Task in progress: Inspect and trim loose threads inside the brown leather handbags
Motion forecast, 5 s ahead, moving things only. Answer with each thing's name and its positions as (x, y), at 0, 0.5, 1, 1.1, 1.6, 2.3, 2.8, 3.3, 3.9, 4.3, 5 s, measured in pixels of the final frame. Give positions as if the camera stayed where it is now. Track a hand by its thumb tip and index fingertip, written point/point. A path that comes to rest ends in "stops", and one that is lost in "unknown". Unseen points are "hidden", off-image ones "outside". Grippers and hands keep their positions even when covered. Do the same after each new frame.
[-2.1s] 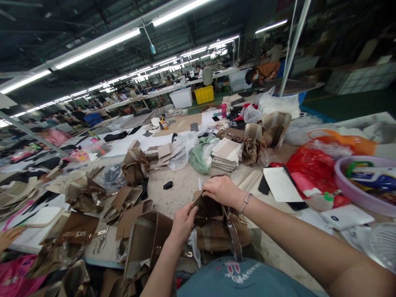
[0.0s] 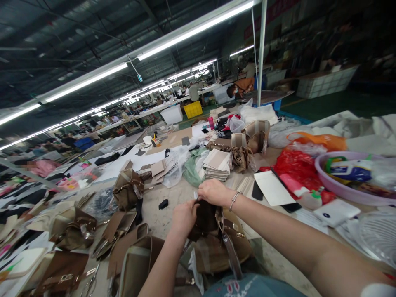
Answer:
brown leather handbag: (207, 221) (206, 219) (206, 218) (205, 217) (204, 218) (204, 214) (204, 212) (206, 215) (208, 218) stops
left hand: (197, 206)/(197, 204) (195, 203)/(195, 208) (198, 200)/(197, 198) (197, 197)/(196, 200) (202, 201)/(201, 195) (200, 192)/(200, 193) (197, 191)/(195, 195) (181, 212)/(179, 208) (205, 212)/(206, 205) (200, 199)/(198, 199) (202, 195)/(199, 196)
right hand: (199, 199)/(203, 197) (202, 195)/(203, 192) (201, 193)/(204, 191) (202, 193)/(204, 191) (202, 191)/(204, 191) (215, 217)/(216, 189) (216, 224)/(219, 195) (219, 204)/(213, 191) (216, 209)/(209, 195) (213, 203)/(208, 196) (216, 195)/(211, 193)

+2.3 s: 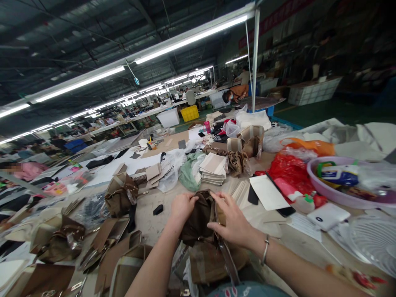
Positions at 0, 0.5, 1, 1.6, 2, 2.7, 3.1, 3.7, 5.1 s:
brown leather handbag: (200, 220) (200, 219) (202, 222) (204, 225) (204, 221) (205, 224) (202, 221) (199, 223) (200, 246)
left hand: (196, 198)/(196, 199) (193, 196)/(191, 201) (177, 218)/(174, 215) (201, 218)/(202, 212) (196, 204)/(194, 205) (198, 201)/(195, 202) (196, 200)/(193, 201) (191, 214)/(187, 201) (186, 218)/(186, 222)
right hand: (211, 224)/(212, 194) (212, 232)/(215, 201) (215, 210)/(209, 197) (212, 215)/(206, 200) (209, 209)/(204, 202) (212, 200)/(207, 199) (207, 206)/(204, 195) (204, 201)/(206, 204) (208, 218)/(211, 221)

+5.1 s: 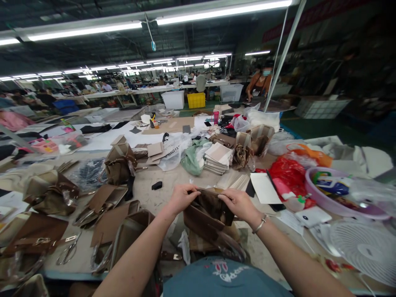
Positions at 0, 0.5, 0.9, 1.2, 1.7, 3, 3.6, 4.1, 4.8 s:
left hand: (198, 192)/(198, 196) (197, 193)/(197, 197) (197, 193)/(197, 197) (197, 195)/(198, 197) (198, 200)/(193, 182) (197, 193)/(199, 192) (190, 196)/(192, 191) (197, 196)/(190, 182) (197, 201)/(197, 191)
right hand: (220, 196)/(221, 200) (214, 196)/(213, 195) (210, 197)/(213, 197) (203, 193)/(206, 195) (203, 191)/(208, 193) (202, 196)/(203, 193) (206, 190)/(211, 193) (201, 193)/(198, 185) (208, 188)/(205, 188)

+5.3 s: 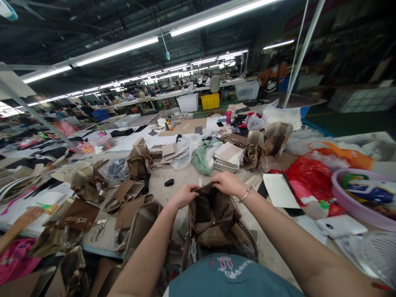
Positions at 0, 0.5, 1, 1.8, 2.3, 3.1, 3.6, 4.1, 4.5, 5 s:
brown leather handbag: (213, 218) (216, 219) (217, 220) (216, 221) (217, 221) stops
left hand: (198, 196)/(203, 192) (200, 192)/(204, 190) (203, 193)/(203, 191) (201, 192)/(200, 190) (204, 188)/(204, 186) (205, 192)/(204, 192) (206, 188)/(207, 189) (205, 188)/(206, 190) (207, 191)/(205, 190) (204, 191)/(203, 192)

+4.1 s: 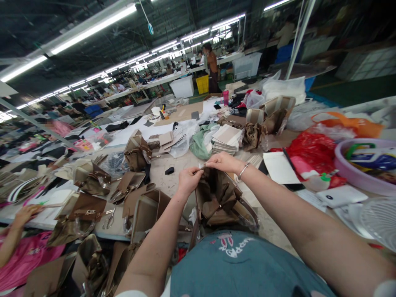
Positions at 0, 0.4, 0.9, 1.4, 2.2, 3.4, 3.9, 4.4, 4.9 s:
brown leather handbag: (220, 200) (218, 202) (218, 202) (218, 202) (213, 205) (213, 204) (210, 204) (211, 203) (215, 203)
right hand: (207, 167)/(206, 167) (204, 169)/(204, 169) (204, 169)/(206, 170) (204, 175)/(203, 168) (204, 183)/(209, 183) (203, 181)/(210, 179) (204, 181)/(205, 182) (205, 181)/(205, 181) (202, 181)/(204, 182)

